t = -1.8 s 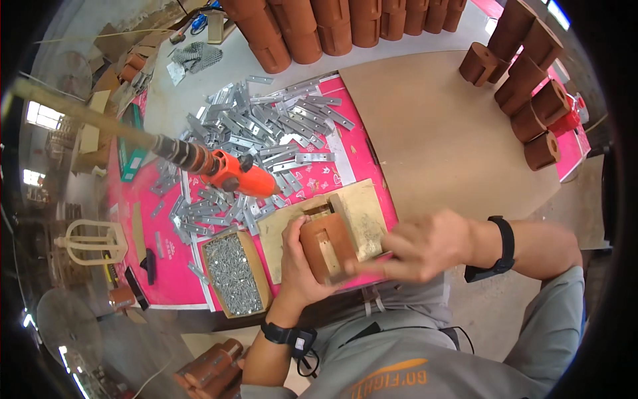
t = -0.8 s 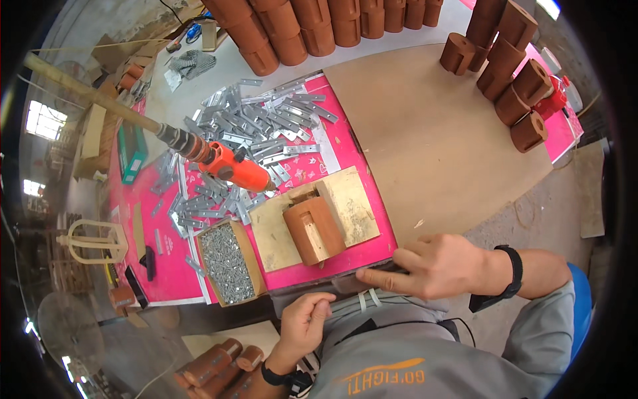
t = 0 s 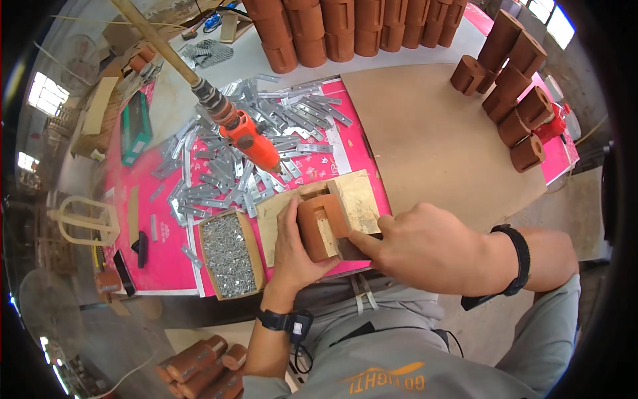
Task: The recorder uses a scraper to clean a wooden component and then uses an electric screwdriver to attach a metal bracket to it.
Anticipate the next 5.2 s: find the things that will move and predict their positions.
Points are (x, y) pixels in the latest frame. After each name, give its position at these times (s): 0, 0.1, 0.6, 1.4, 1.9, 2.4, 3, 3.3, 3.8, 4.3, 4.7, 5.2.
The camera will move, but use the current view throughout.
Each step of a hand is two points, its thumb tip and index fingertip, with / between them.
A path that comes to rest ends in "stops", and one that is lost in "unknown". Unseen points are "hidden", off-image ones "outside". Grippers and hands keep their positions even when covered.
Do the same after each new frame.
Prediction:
flat metal scraper: (359, 248) (352, 248) (354, 247) (354, 250) (348, 250) (357, 246) (352, 247) (346, 247) (344, 249) (348, 247) (356, 264) (354, 248)
right hand: (390, 257)/(371, 239) (388, 263)/(371, 243) (388, 255)/(367, 231) (388, 256)/(351, 234) (386, 253)/(350, 237) (403, 256)/(366, 235) (377, 262)/(355, 231) (387, 251)/(362, 230) (385, 256)/(350, 233) (385, 247)/(350, 231) (397, 267)/(355, 259) (391, 258)/(367, 232)

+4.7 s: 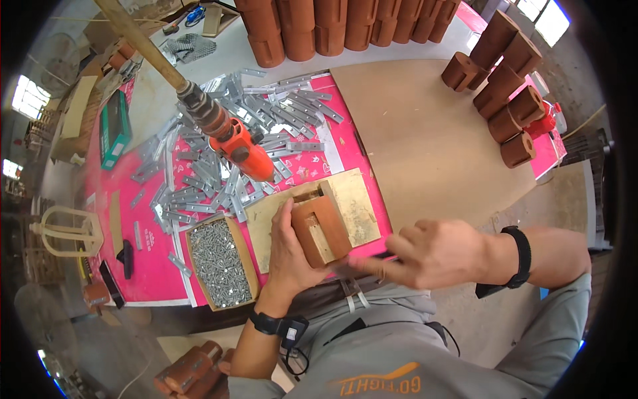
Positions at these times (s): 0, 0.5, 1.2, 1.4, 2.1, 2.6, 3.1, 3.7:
flat metal scraper: (357, 268) (355, 254) (337, 254) (331, 254) hidden hidden hidden hidden
brown slotted wooden cylinder: (320, 230) (321, 231) (320, 232) (319, 231) (324, 232) (304, 219) (313, 228) (314, 229)
right hand: (398, 270)/(356, 264) (393, 262)/(367, 236) (382, 255)/(364, 238) (381, 253)/(375, 241) (367, 283)/(376, 278) (381, 262)/(356, 259) (394, 234)/(394, 228) (378, 255)/(370, 248)

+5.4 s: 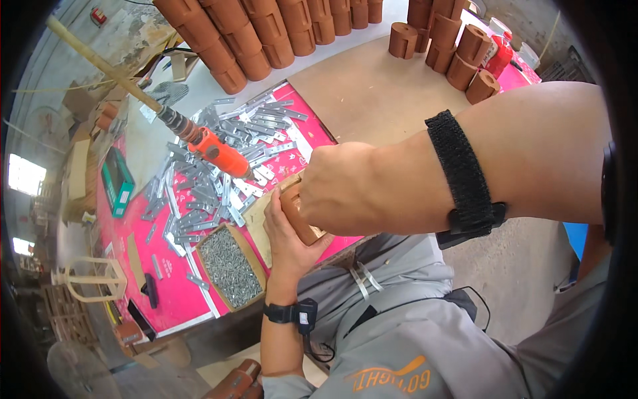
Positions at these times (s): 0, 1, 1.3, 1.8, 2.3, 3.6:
left hand: (333, 230)/(275, 187) (339, 235)/(277, 187) (334, 234)/(279, 188) (337, 232)/(277, 187) (334, 234)/(277, 189) (320, 250)/(314, 237)
right hand: (380, 206)/(355, 206) (336, 219)/(331, 215) (354, 204)/(354, 197) (360, 201)/(356, 195) (391, 210)/(383, 203) (372, 181)/(367, 149)

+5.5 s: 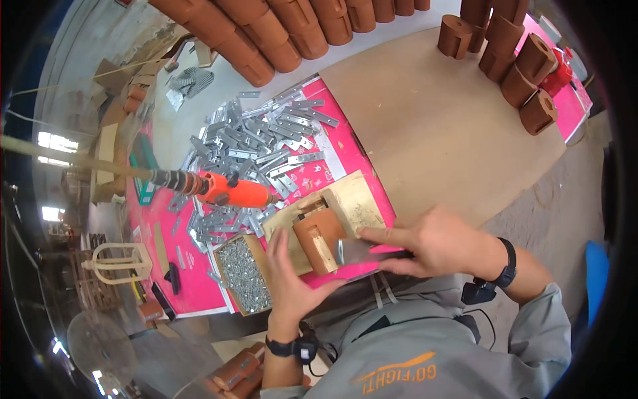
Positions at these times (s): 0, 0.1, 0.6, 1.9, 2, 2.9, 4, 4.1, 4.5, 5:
flat metal scraper: (367, 251) (354, 261) (347, 256) (348, 257) (349, 254) (382, 243) (388, 210) stops
left hand: (333, 275)/(289, 238) (351, 266)/(290, 216) (352, 263)/(295, 214) (359, 271)/(296, 220) (357, 268)/(294, 216) (344, 272)/(308, 247) (300, 248)/(298, 248) (297, 247)/(296, 248) (339, 299)/(335, 297) (328, 276)/(325, 264)
right hand: (389, 258)/(373, 226) (380, 274)/(355, 245) (381, 258)/(364, 239) (380, 261)/(346, 246) (375, 260)/(342, 244) (398, 255)/(379, 233) (394, 226)/(385, 194) stops

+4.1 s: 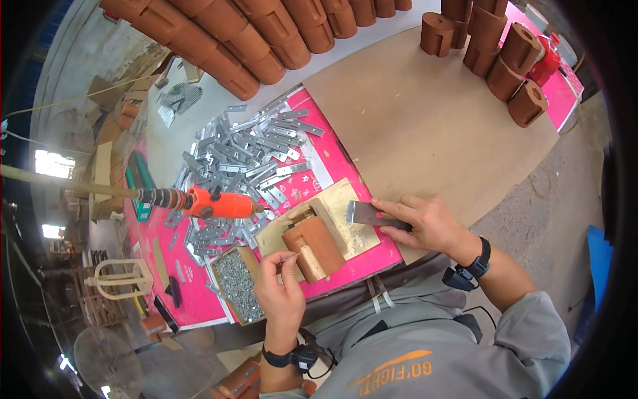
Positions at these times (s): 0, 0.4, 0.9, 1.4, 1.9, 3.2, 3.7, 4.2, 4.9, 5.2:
flat metal scraper: (377, 215) (376, 215) (376, 215) (376, 215) (376, 214) (376, 215) (368, 236) (340, 265) stops
left hand: (289, 257)/(288, 258) (332, 305)/(327, 304) (321, 283)/(316, 272) (334, 300)/(327, 297) (327, 281)/(315, 266) (323, 284)/(320, 278) (329, 304)/(312, 287) (341, 269)/(283, 224) (350, 274)/(288, 226) (352, 278)/(291, 227)
right hand: (384, 231)/(373, 201) (386, 230)/(376, 201) (384, 229)/(374, 200) (384, 231)/(373, 201) (385, 230)/(374, 201) (386, 228)/(374, 200) (383, 248)/(366, 219) (369, 272)/(349, 250) (366, 275)/(338, 254) (372, 270)/(338, 254)

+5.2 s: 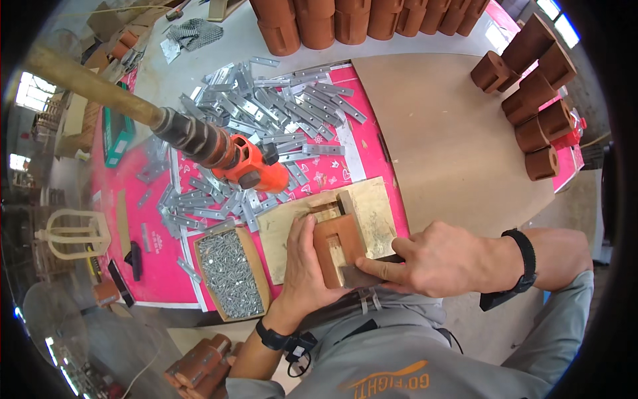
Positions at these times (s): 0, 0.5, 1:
flat metal scraper: (367, 273) (367, 272) (371, 324)
left hand: (358, 282)/(309, 216) (358, 280)/(309, 217) (357, 267)/(306, 211)
right hand: (401, 281)/(366, 259) (394, 284)/(361, 261) (408, 295)/(364, 318)

